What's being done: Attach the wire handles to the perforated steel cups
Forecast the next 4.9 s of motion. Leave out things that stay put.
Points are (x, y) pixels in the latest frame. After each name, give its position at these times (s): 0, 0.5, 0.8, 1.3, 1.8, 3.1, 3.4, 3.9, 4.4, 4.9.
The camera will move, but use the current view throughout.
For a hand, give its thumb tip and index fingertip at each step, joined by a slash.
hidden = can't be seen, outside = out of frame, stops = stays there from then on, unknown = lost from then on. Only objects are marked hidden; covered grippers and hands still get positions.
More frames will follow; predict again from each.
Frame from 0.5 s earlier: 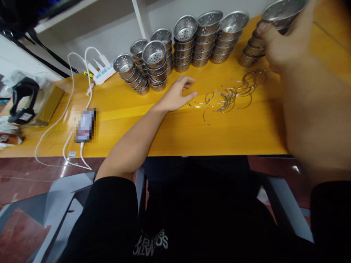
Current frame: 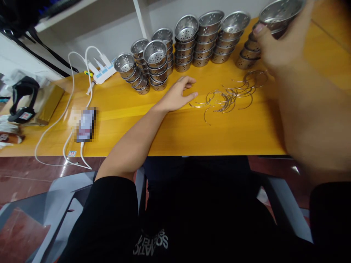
perforated steel cup: (279, 14) (272, 10) (199, 72) (191, 76) (190, 74) (189, 73) (188, 74) (190, 75) stops
curved wire handle: hidden hidden hidden hidden (209, 96) (217, 63) (217, 57) (204, 67) (199, 70) (196, 78)
left hand: (194, 95)/(195, 84) (198, 88)/(194, 70) (201, 84)/(195, 58) (196, 85)/(187, 57) (197, 83)/(187, 61) (197, 79)/(187, 51) (199, 82)/(186, 52) (206, 87)/(194, 55) (202, 84)/(196, 63) (201, 88)/(194, 61)
right hand: (258, 37)/outside (255, 44)/outside (195, 90)/(192, 65) (214, 94)/(210, 86) (209, 99)/(208, 91) (213, 59)/(212, 58) (211, 55)/(209, 54) (200, 68)/(195, 65) (197, 67)/(194, 69) (198, 84)/(196, 77)

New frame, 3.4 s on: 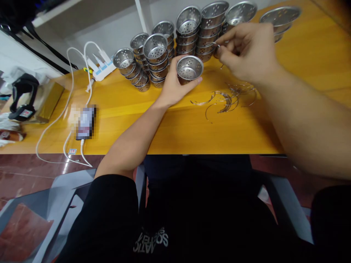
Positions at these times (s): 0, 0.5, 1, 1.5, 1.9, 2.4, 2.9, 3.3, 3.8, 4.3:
curved wire handle: (220, 51) (207, 62) (201, 65) (198, 74) (198, 73) (198, 73) (198, 74) (201, 64) (196, 74) (199, 70)
left hand: (200, 78)/(187, 46) (208, 83)/(196, 50) (203, 80)/(197, 58) (203, 84)/(195, 56) (200, 80)/(198, 56) (201, 79)/(199, 52) (202, 80)/(199, 55) (200, 81)/(193, 55) (199, 78)/(192, 54) (196, 85)/(194, 58)
right hand: (214, 49)/(211, 48) (202, 63)/(196, 60) (199, 62)/(195, 65) (200, 79)/(197, 72) (198, 77)/(203, 73) (198, 79)/(204, 72) (200, 79)/(205, 73) (204, 67)/(200, 61) (201, 82)/(192, 74) (204, 81)/(202, 69)

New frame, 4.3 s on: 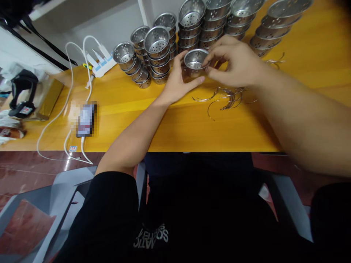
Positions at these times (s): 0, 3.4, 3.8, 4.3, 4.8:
perforated steel cup: (196, 62) (183, 72) stops
stack of perforated steel cups: (141, 47) (119, 81) (120, 80) (115, 79) (115, 79)
perforated steel cup: (139, 36) (105, 65) (104, 64) (94, 60) hidden
left hand: (198, 81)/(196, 52) (117, 64)/(111, 63) (114, 64)/(103, 61) (106, 58)/(89, 56) unknown
right hand: (207, 77)/(204, 64) (203, 78)/(200, 70) (202, 77)/(198, 71) (202, 77)/(197, 72) (209, 92)/(205, 87)

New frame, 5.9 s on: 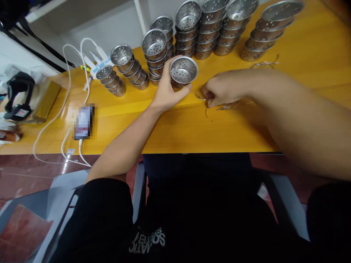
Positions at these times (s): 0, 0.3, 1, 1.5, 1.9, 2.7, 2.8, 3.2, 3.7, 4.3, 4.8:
perforated steel cup: (183, 72) (183, 73) (183, 75) (187, 79) (187, 79) (185, 78) (185, 77) (185, 77) (185, 75) (188, 66) (188, 57)
curved wire handle: (201, 97) (201, 97) (216, 60) (198, 68) (192, 75) (189, 80) (189, 80) (193, 72) (192, 77) (195, 71) hidden
left hand: (190, 85)/(179, 52) (187, 84)/(179, 53) (189, 87)/(181, 57) (196, 96)/(186, 61) (198, 95)/(189, 63) (194, 92)/(189, 63) (195, 91)/(189, 63) (196, 89)/(190, 60) (196, 85)/(189, 55) (195, 85)/(181, 53) (194, 81)/(189, 70)
right hand: (207, 106)/(209, 98) (204, 106)/(207, 97) (207, 58)/(204, 59) (194, 68)/(193, 71) (190, 70)/(186, 70) (189, 80)/(197, 75) (189, 81)/(198, 75) (192, 75)/(193, 70) (206, 84)/(202, 74) (200, 82)/(196, 68) (193, 68)/(189, 64)

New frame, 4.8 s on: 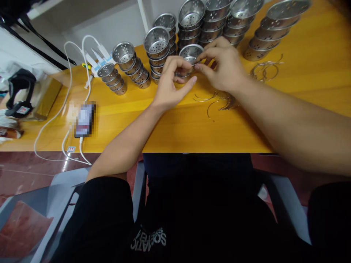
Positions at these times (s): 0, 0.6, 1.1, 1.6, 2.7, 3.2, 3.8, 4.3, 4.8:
perforated steel cup: (191, 56) (182, 65) (181, 66) (182, 63) stops
perforated steel cup: (106, 71) (106, 71) (106, 71) (106, 71) (107, 68) (109, 68) (92, 38) (185, 78) (181, 70)
curved wire handle: hidden hidden hidden hidden (203, 88) (204, 87) (208, 69) (218, 53) (213, 56)
left hand: (196, 80)/(191, 68) (205, 103)/(198, 101) (202, 103)/(198, 102) (202, 103)/(197, 102) (120, 76)/(99, 61) (124, 68)/(102, 63) (115, 56)/(62, 21) (199, 90)/(189, 60) (193, 83)/(183, 50)
right hand: (196, 67)/(192, 63) (189, 73)/(187, 66) (188, 74)/(186, 66) (190, 79)/(188, 58) (209, 99)/(206, 94) (206, 93)/(205, 86) (208, 70)/(204, 68) (216, 53)/(215, 48) (210, 52)/(205, 53)

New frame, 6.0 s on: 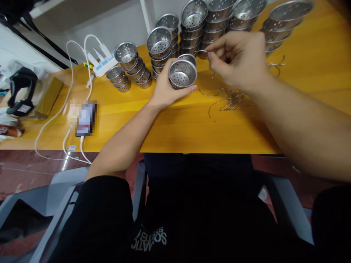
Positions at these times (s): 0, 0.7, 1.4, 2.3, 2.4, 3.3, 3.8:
curved wire handle: (207, 53) (200, 65) (200, 65) (193, 78) (192, 77) (189, 78) (188, 77)
right hand: (207, 54)/(203, 56) (197, 65)/(192, 65) (197, 63)/(191, 65) (195, 80)/(197, 72) (194, 80)/(199, 73) (191, 81)/(196, 75) (190, 79)/(192, 65)

